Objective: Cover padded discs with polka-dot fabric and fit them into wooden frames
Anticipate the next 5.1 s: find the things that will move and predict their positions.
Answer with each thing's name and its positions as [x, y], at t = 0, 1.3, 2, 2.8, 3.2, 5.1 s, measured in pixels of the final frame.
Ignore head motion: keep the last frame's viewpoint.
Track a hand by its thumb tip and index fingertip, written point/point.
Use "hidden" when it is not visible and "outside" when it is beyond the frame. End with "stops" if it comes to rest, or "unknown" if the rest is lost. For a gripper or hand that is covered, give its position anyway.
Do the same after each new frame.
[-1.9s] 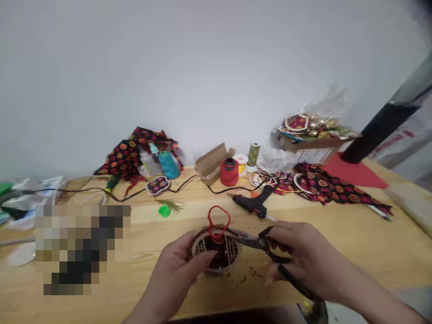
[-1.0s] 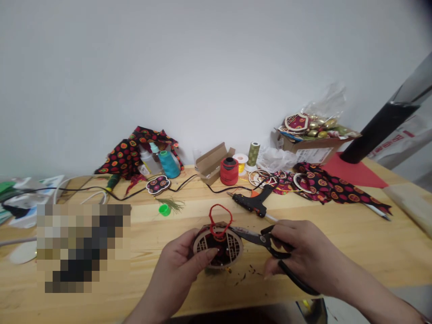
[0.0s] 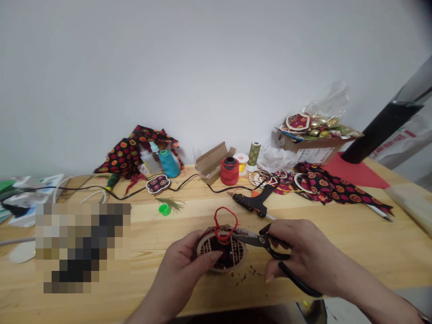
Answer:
wooden-framed polka-dot ornament with red loop: [222, 250] [225, 253] [226, 253] [228, 260] [229, 262] [218, 244]
black scissors: [271, 247] [273, 246] [275, 245] [264, 237] [263, 239] [262, 233]
left hand: [222, 249]/[222, 235] [227, 254]/[229, 239] [228, 252]/[230, 241] [233, 263]/[236, 250] [231, 265]/[236, 252] [224, 245]/[223, 233]
right hand: [259, 276]/[282, 254] [263, 270]/[284, 250] [265, 267]/[286, 251] [239, 260]/[249, 245] [239, 251]/[253, 249] [236, 247]/[245, 237]

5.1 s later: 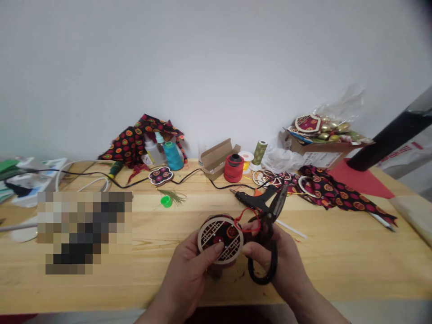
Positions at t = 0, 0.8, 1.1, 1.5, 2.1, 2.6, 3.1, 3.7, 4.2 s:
wooden-framed polka-dot ornament with red loop: [221, 239] [218, 243] [220, 245] [223, 249] [222, 246] [221, 244] [221, 247] [222, 251] [224, 252]
black scissors: [266, 232] [271, 261] [269, 256] [271, 254] [271, 249] [272, 244] [271, 245] [271, 247] [272, 243]
left hand: [226, 241]/[226, 229] [225, 248]/[227, 234] [223, 250]/[225, 234] [229, 253]/[229, 236] [228, 250]/[229, 234] [226, 250]/[227, 232] [227, 252]/[231, 236] [229, 256]/[234, 242] [228, 258]/[234, 244]
right hand: [239, 244]/[248, 235] [257, 291]/[269, 268] [260, 278]/[269, 261] [261, 270]/[269, 253] [261, 267]/[277, 254] [265, 254]/[278, 254] [262, 270]/[276, 251] [265, 269]/[276, 250] [273, 248]/[282, 248]

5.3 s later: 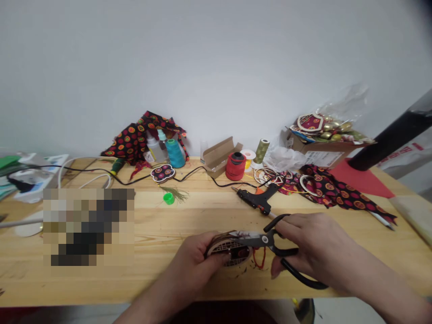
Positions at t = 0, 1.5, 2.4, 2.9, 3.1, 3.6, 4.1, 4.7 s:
wooden-framed polka-dot ornament with red loop: [228, 249] [230, 251] [200, 216] [215, 222] [218, 225] [220, 227] [223, 229] [236, 232]
black scissors: [274, 244] [272, 244] [248, 240] [256, 252] stops
left hand: [233, 255]/[241, 243] [231, 257]/[241, 257] [207, 216]/[205, 209] [221, 222]/[220, 210] [223, 226]/[220, 209] [226, 229]/[223, 213] [228, 237]/[225, 215] [226, 225]/[229, 212]
right hand: [271, 265]/[284, 247] [274, 249]/[284, 244] [260, 248]/[258, 247] [228, 225]/[226, 207] [231, 218]/[227, 213] [232, 219]/[230, 223] [236, 218]/[237, 226] [244, 218]/[245, 225]

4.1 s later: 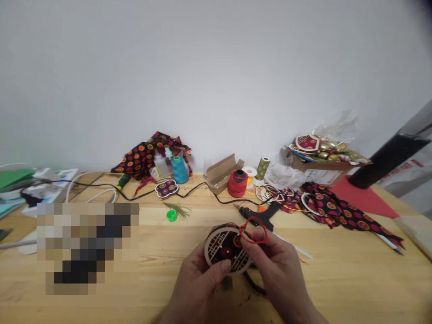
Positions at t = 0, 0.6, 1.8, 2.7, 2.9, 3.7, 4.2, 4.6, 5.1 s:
wooden-framed polka-dot ornament with red loop: [228, 250] [241, 254] [235, 259] [236, 255] [237, 253] [241, 244] [240, 232] [241, 231] [237, 240]
left hand: [233, 260]/[230, 235] [231, 246]/[233, 232] [229, 239]/[232, 232] [230, 239]/[233, 232] [228, 237]/[233, 230] [231, 240]/[234, 227] [248, 262]/[247, 244] [247, 265]/[246, 246] [228, 235]/[231, 228]
right hand: [241, 240]/[242, 248] [249, 240]/[250, 247] [250, 243]/[245, 262] [247, 246]/[248, 256] [249, 243]/[250, 254] [252, 235]/[255, 246] [254, 227]/[255, 235] [254, 226]/[255, 234] [250, 232]/[253, 243]

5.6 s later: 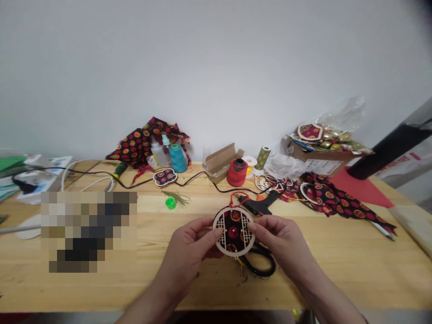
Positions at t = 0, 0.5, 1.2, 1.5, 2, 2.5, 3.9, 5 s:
wooden-framed polka-dot ornament with red loop: [234, 231] [208, 215] [213, 217] [223, 223] [233, 239] [235, 241] [233, 270] [235, 249]
black scissors: [256, 254] [246, 244] [322, 232] [314, 224] stops
left hand: [225, 228]/[227, 222] [201, 214]/[202, 209] [205, 214]/[206, 210] [216, 219]/[215, 216] [223, 235]/[224, 228] [222, 241]/[225, 229] [236, 252]/[241, 256] [210, 222]/[226, 231]
right hand: [247, 223]/[249, 234] [264, 251]/[251, 243] [341, 248]/[334, 240] [327, 230]/[318, 223] [241, 225]/[235, 217] [241, 227]/[243, 233] [236, 239]/[224, 226] [248, 228]/[247, 233]

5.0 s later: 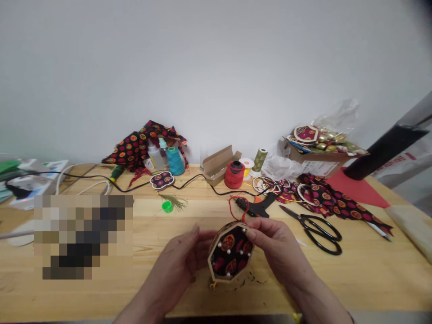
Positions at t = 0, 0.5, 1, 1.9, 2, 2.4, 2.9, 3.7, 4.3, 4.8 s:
wooden-framed polka-dot ornament with red loop: [231, 253] [231, 259] [228, 260] [223, 251] [223, 251] [224, 250] [225, 245] [223, 246] [219, 243] [218, 242]
left hand: [207, 225]/[222, 235] [227, 236]/[233, 230] [223, 236]/[230, 231] [216, 228]/[220, 226] [216, 227]/[219, 227] [212, 223]/[222, 226] [225, 243]/[217, 221] [218, 230]/[225, 227] [214, 228]/[220, 223] [212, 226]/[218, 222]
right hand: [244, 231]/[244, 236] [239, 239]/[242, 247] [235, 237]/[239, 245] [237, 246]/[236, 252] [237, 246]/[237, 253] [238, 243]/[239, 249] [239, 241]/[240, 247] [238, 242]/[239, 249] [245, 233]/[244, 243] [258, 224]/[262, 234]

